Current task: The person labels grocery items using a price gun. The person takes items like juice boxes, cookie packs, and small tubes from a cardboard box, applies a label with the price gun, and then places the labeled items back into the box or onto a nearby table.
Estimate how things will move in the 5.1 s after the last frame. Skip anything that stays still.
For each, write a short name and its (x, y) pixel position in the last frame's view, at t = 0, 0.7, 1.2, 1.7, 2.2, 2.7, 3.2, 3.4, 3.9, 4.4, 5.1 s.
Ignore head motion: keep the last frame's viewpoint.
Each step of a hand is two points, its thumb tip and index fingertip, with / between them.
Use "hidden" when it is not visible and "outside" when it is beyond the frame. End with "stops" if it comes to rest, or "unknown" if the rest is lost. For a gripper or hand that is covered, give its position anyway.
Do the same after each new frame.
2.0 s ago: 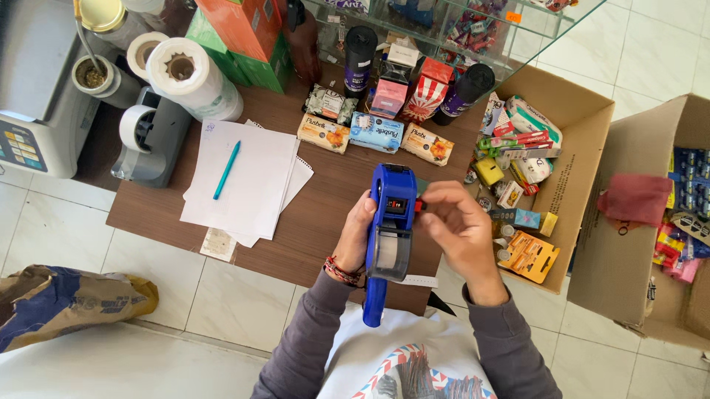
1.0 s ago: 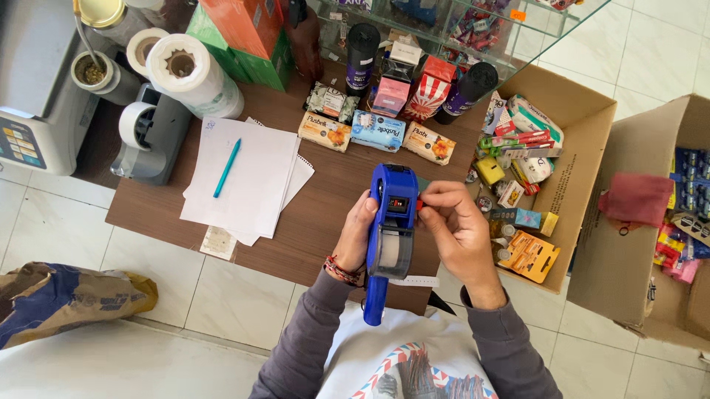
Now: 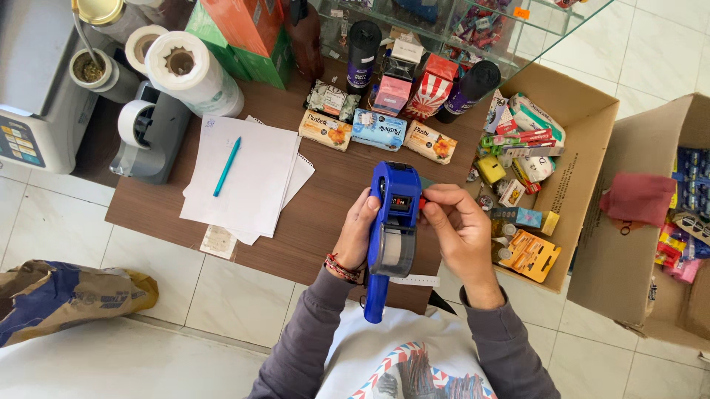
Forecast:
blue price gun: (393, 225) (395, 228) (394, 233) (396, 234) (396, 235) stops
left hand: (381, 196)/(397, 185) (381, 199)/(400, 188) (380, 202)/(401, 192) (383, 206)/(398, 194) (384, 204)/(398, 194) (385, 212)/(398, 195) stops
right hand: (430, 204)/(427, 193) (430, 211)/(439, 199) (432, 214)/(433, 203) (433, 216)/(428, 201) (427, 219)/(427, 202) (426, 224)/(430, 210) stops

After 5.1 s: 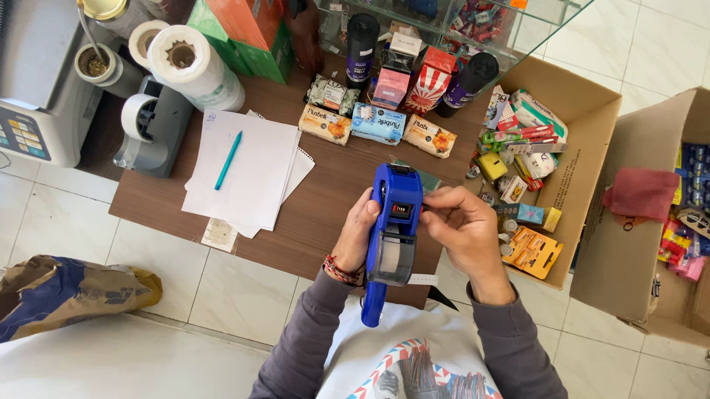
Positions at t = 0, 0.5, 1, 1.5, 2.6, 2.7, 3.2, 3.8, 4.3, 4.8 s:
right hand: (423, 214)/(429, 197) (419, 217)/(427, 203) (423, 215)/(429, 199) (422, 213)/(426, 201) (429, 192)/(424, 221) (427, 189)/(416, 209) (424, 207)/(425, 192) (427, 201)/(427, 190) stops

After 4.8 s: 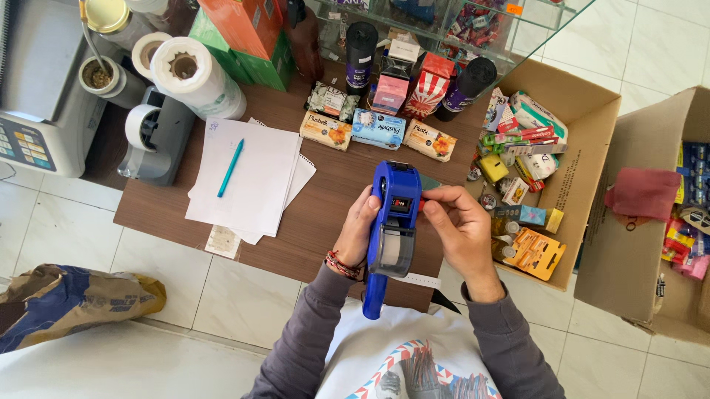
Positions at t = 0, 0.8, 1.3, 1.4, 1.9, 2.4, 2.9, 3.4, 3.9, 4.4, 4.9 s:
blue price gun: (393, 224) (392, 225) (392, 226) (391, 226) (389, 225) (387, 223) (389, 230) (378, 231) (367, 223) stops
left hand: (379, 197)/(395, 183) (379, 198)/(393, 186) (378, 197)/(392, 186) (378, 198)/(393, 186) (376, 197)/(390, 186) (376, 193)/(390, 184) (378, 200)/(391, 188) (368, 199)/(384, 190) (356, 195)/(374, 184) stops
right hand: (427, 204)/(426, 195) (427, 204)/(424, 194) (423, 204)/(421, 194) (424, 204)/(422, 194) (423, 204)/(421, 193) (417, 202)/(416, 188) (422, 207)/(417, 201) (413, 210)/(412, 202) (400, 201)/(399, 192) (402, 196)/(396, 196) (397, 207)/(403, 194)

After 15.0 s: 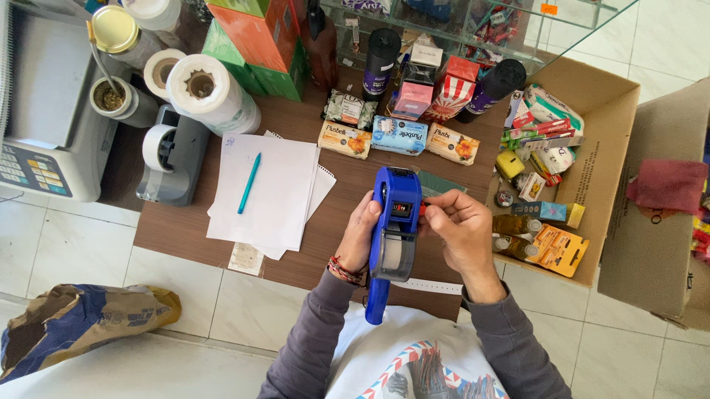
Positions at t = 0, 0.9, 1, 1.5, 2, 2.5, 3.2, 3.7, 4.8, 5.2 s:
blue price gun: (394, 231) (393, 232) (393, 230) (392, 231) (392, 231) (393, 231) (391, 232) (397, 242) (516, 263) (536, 256)
left hand: (380, 202)/(397, 191) (381, 202)/(401, 189) (379, 201)/(395, 190) (380, 201)/(396, 191) (379, 203)/(397, 191) (382, 203)/(401, 192) (378, 202)/(398, 191) (384, 212)/(397, 200) (450, 222)/(448, 191) (448, 202)/(437, 163)
right hand: (427, 209)/(428, 203) (430, 198)/(425, 203) (434, 207)/(432, 194) (426, 211)/(427, 202) (426, 207)/(426, 208) (429, 201)/(431, 216) (433, 203)/(426, 200) (430, 213)/(426, 214) (494, 297)/(481, 280) (519, 291)/(500, 273)

